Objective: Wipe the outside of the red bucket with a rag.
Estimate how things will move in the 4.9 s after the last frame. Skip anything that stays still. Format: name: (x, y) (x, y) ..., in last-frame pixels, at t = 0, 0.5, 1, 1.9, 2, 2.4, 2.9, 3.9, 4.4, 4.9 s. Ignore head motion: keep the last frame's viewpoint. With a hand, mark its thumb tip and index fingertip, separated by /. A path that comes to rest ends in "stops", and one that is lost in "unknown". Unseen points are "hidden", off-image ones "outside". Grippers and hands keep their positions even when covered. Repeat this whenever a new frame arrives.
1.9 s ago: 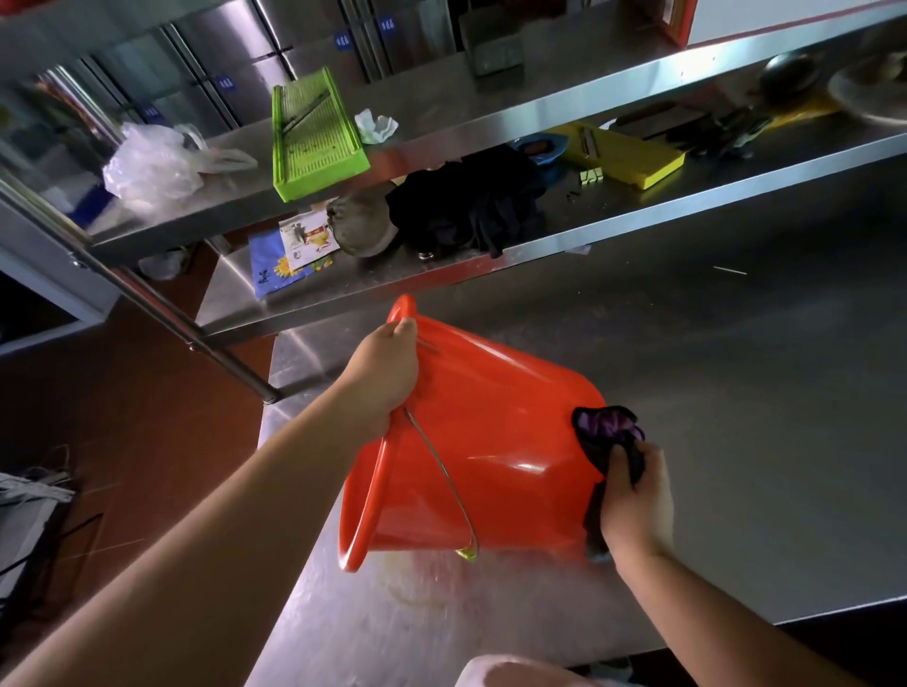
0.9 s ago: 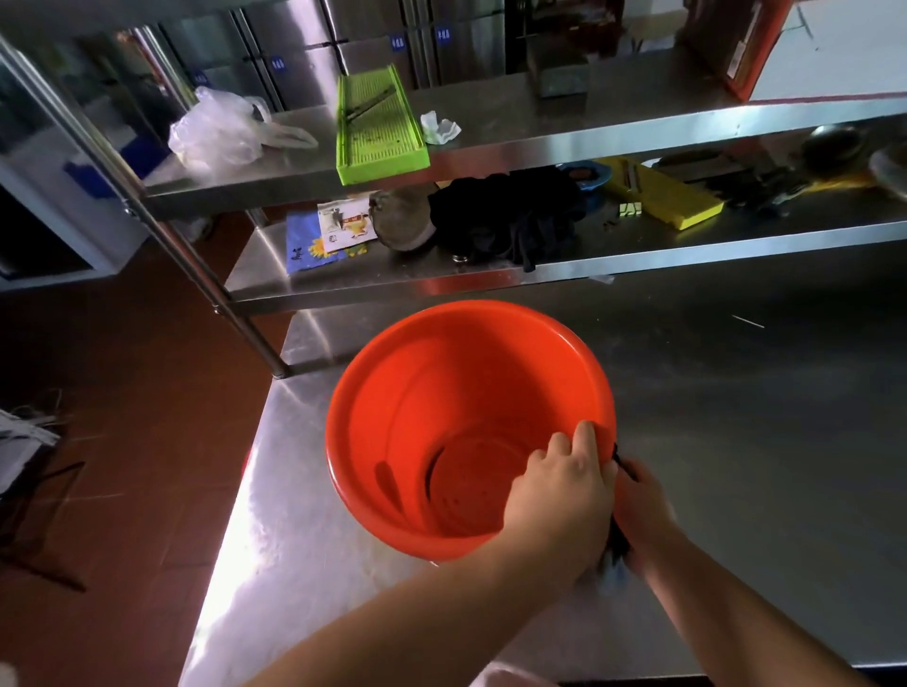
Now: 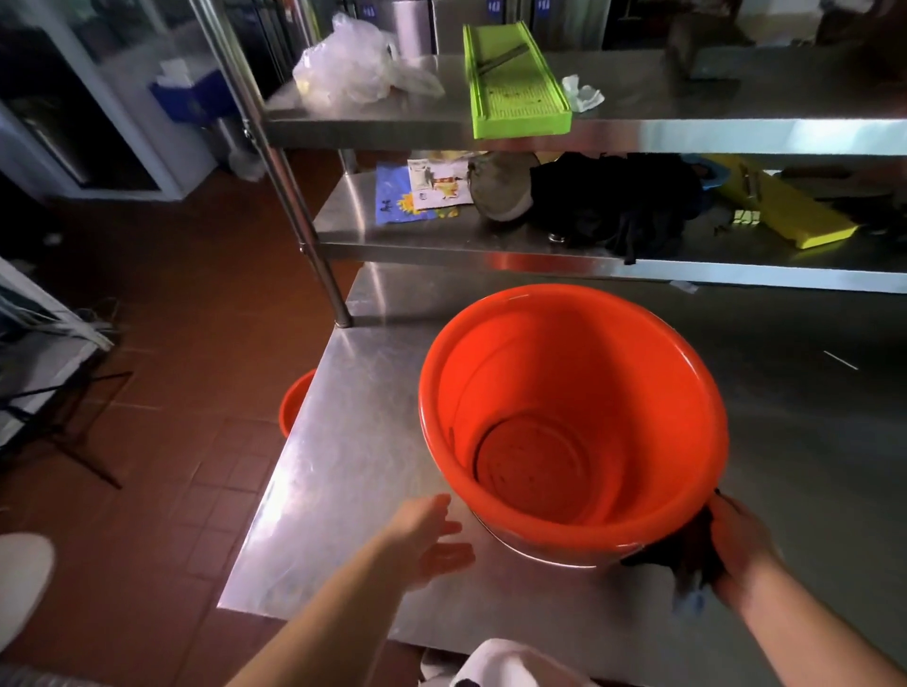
red plastic bucket: (571, 422) (574, 423) (577, 419) (579, 423) (574, 420) (575, 422) (588, 427) (574, 434) (603, 438) (591, 454)
purple and black rag: (686, 555) (695, 555) (698, 553) (767, 612) (757, 602) (727, 576) (746, 530) (656, 358) (705, 461) (709, 415)
left hand: (455, 502)/(461, 513) (451, 500)/(463, 497) (423, 412)/(439, 423) (753, 364)/(742, 387) (715, 402)/(690, 412) (563, 544)/(555, 517) (619, 395)/(595, 391) (581, 307)/(566, 340) (603, 326)/(582, 351) (565, 322)/(557, 308)
right hand: (701, 497)/(687, 495) (700, 497)/(686, 503) (708, 507)/(698, 531) (803, 576)/(786, 573) (793, 568)/(778, 568) (760, 542)/(742, 546) (786, 494)/(773, 488) (612, 316)/(607, 313) (719, 471)/(719, 464) (724, 414)/(715, 423)

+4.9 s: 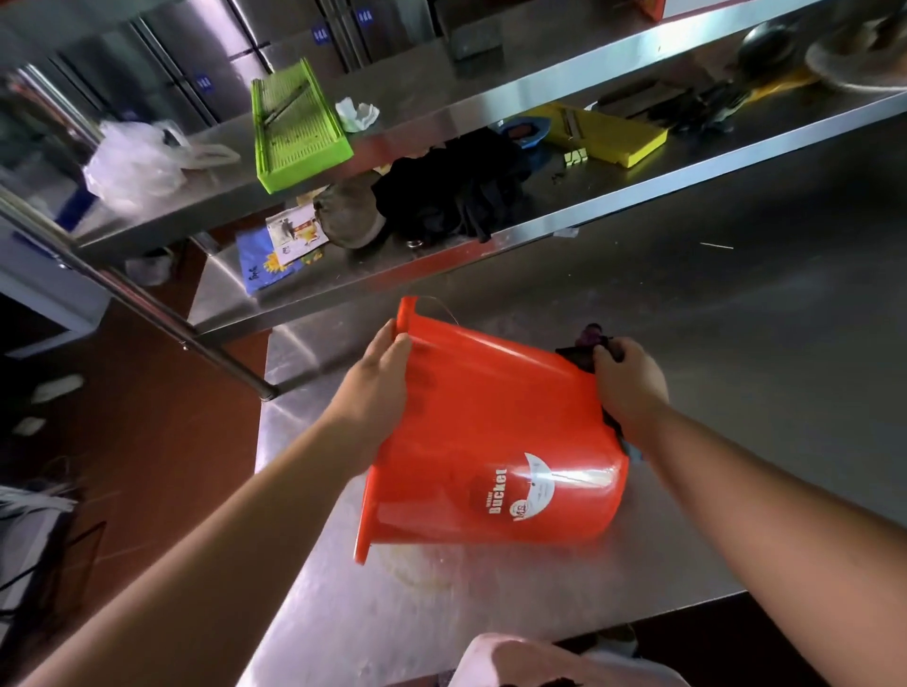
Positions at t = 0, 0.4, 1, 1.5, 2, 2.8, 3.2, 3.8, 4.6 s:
red plastic bucket: (489, 439) (495, 439) (490, 428) (478, 424) (470, 427) (473, 433) (479, 435) (461, 438) (477, 439)
purple and black rag: (591, 354) (511, 345) (628, 399) (592, 357) (468, 359) (587, 364) (479, 354) (588, 377) (489, 358)
left hand: (403, 335)/(403, 320) (416, 320)/(424, 299) (401, 313)/(408, 352) (401, 325)/(405, 307) (390, 322)/(395, 304) (391, 336)/(403, 326) (397, 322)/(415, 316) (372, 310)/(383, 344) (399, 311)/(421, 322)
right hand: (602, 349)/(600, 359) (442, 320)/(441, 324) (639, 404)/(635, 404) (593, 360)/(600, 352) (456, 384)/(458, 372) (592, 365)/(597, 361) (418, 361)/(418, 365) (599, 382)/(600, 381) (418, 354)/(421, 359)

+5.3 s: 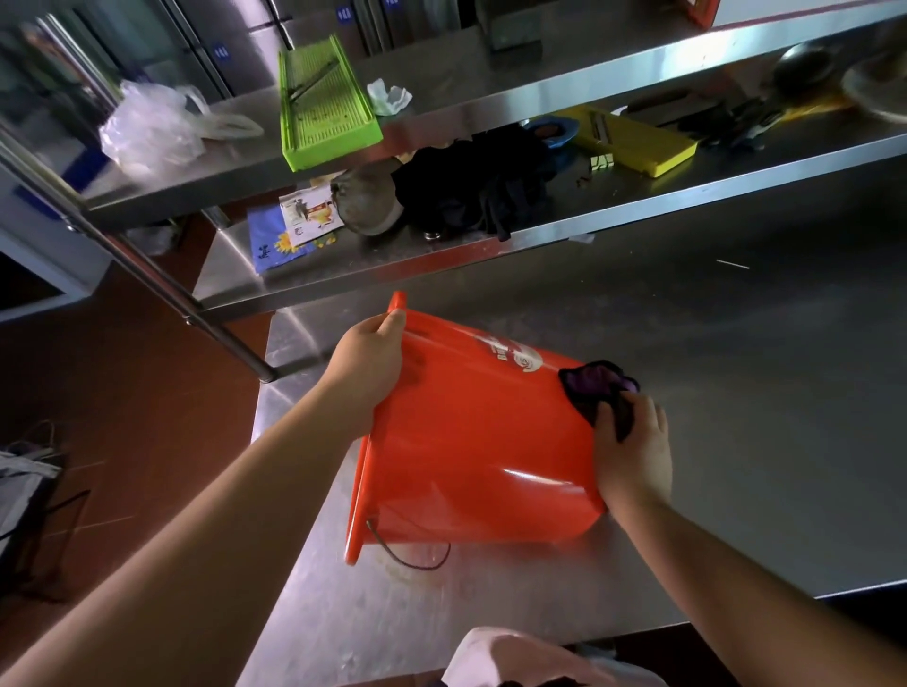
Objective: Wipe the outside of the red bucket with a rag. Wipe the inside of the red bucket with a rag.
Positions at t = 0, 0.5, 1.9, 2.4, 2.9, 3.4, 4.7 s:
red plastic bucket: (475, 436) (394, 417) (443, 451) (449, 453) (439, 447) (447, 435) (440, 421)
purple and black rag: (598, 392) (545, 517) (434, 323) (465, 331) (531, 359) (489, 323) (501, 325)
left hand: (400, 301)/(418, 327) (477, 411)/(466, 359) (299, 375)/(293, 371) (322, 367)/(318, 350) (322, 374)/(310, 336) (352, 385)/(331, 337) (366, 381)/(345, 336)
right hand: (607, 408)/(616, 397) (549, 466)/(544, 476) (425, 318)/(434, 297) (469, 331)/(472, 302) (530, 364)/(548, 338) (492, 323)/(496, 291) (504, 317)/(517, 276)

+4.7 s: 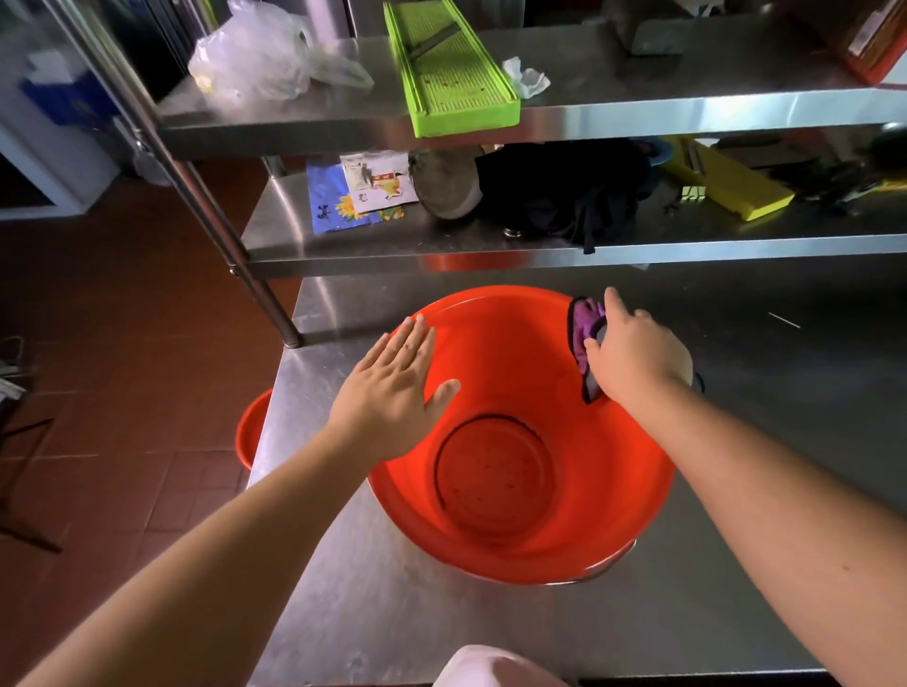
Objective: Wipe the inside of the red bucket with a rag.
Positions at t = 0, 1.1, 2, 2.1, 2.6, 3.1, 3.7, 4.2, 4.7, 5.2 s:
purple and black rag: (587, 343) (607, 349) (609, 353) (592, 342) (630, 397) (651, 438) (610, 352) (642, 420) (623, 361) (638, 382)
left hand: (452, 377)/(426, 323) (443, 379)/(416, 321) (437, 371)/(407, 316) (445, 376)/(417, 316) (457, 379)/(431, 319) (454, 379)/(429, 319) (453, 371)/(425, 316) (453, 376)/(420, 321) (463, 389)/(412, 339) (455, 375)/(417, 321)
right hand: (594, 336)/(615, 295) (609, 346)/(618, 306) (611, 357)/(619, 311) (600, 346)/(604, 300) (640, 402)/(667, 347) (652, 445)/(687, 404) (609, 355)/(617, 314) (641, 431)/(665, 377) (622, 369)/(640, 332) (637, 402)/(667, 344)

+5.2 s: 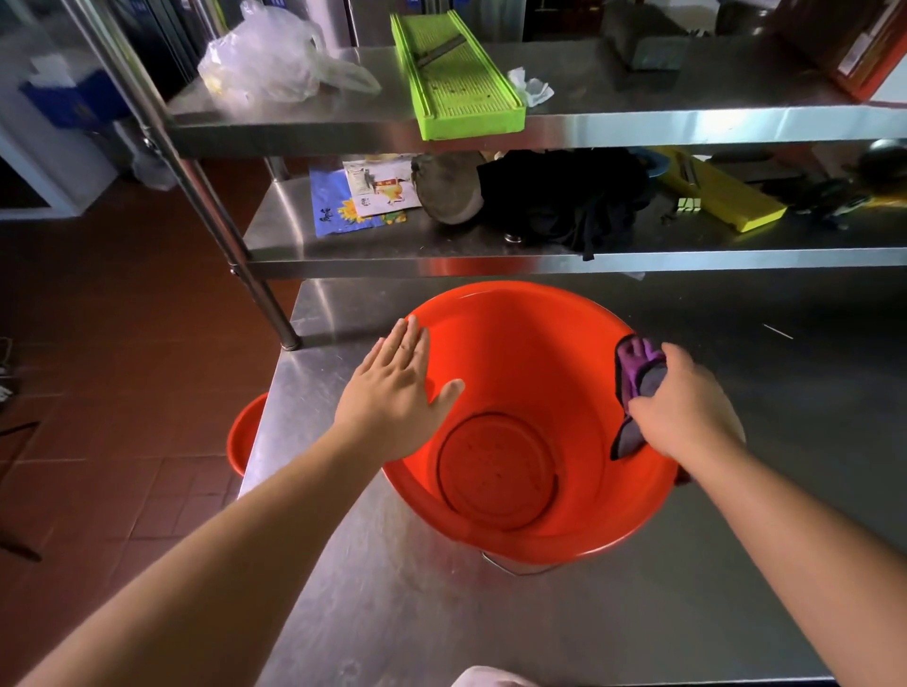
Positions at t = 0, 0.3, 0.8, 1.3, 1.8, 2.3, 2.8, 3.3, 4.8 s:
red plastic bucket: (529, 422) (526, 427) (533, 422) (534, 431) (542, 431) (533, 437) (544, 431) (540, 443) (550, 437)
purple and black rag: (638, 385) (650, 432) (633, 376) (656, 457) (642, 389) (656, 446) (656, 403) (664, 456) (520, 553)
right hand: (637, 404)/(666, 347) (644, 453)/(669, 404) (635, 388)/(643, 336) (640, 478)/(686, 425) (644, 404)/(655, 342) (647, 468)/(687, 403) (659, 422)/(673, 355) (657, 466)/(680, 416) (464, 533)/(493, 571)

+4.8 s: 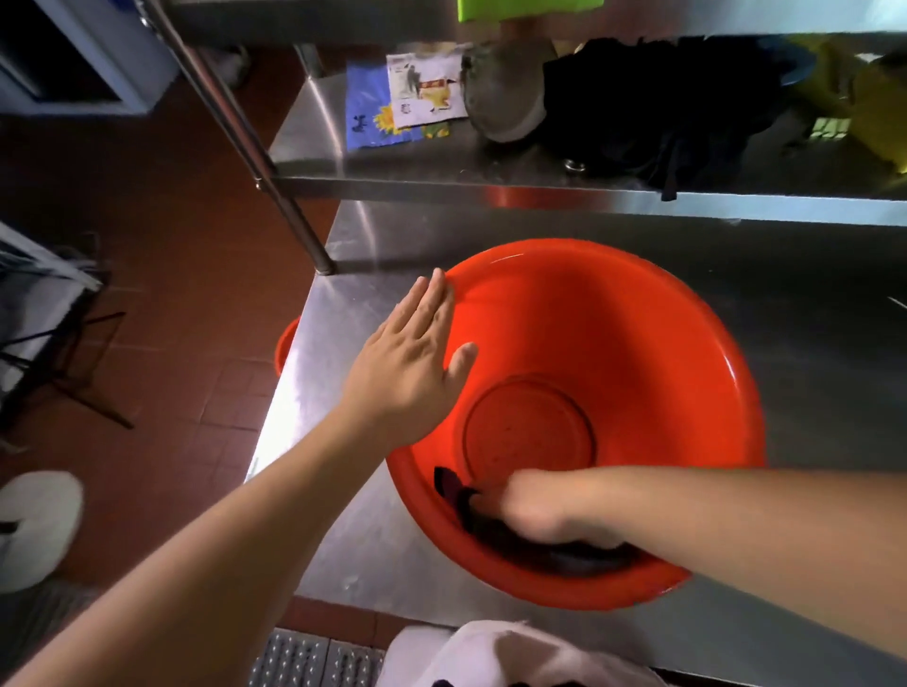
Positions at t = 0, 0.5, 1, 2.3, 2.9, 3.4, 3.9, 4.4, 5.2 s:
red plastic bucket: (574, 422) (579, 414) (568, 417) (567, 415) (559, 425) (554, 421) (549, 403) (559, 425) (558, 425)
purple and black rag: (517, 540) (506, 519) (545, 556) (579, 526) (510, 522) (533, 522) (464, 513) (508, 537) (539, 561)
left hand: (469, 336)/(443, 279) (471, 338)/(444, 283) (469, 337)/(444, 281) (465, 338)/(442, 280) (488, 309)/(505, 254) (473, 453)/(427, 392) (431, 371)/(397, 314) (444, 364)/(412, 310) (443, 365)/(410, 314)
right hand: (460, 508)/(486, 551) (467, 481)/(475, 492) (540, 535)/(522, 533) (560, 522)/(562, 525) (480, 503)/(496, 519) (495, 502)/(496, 502) (444, 493)/(426, 493) (487, 509)/(492, 528) (558, 563)/(535, 569)

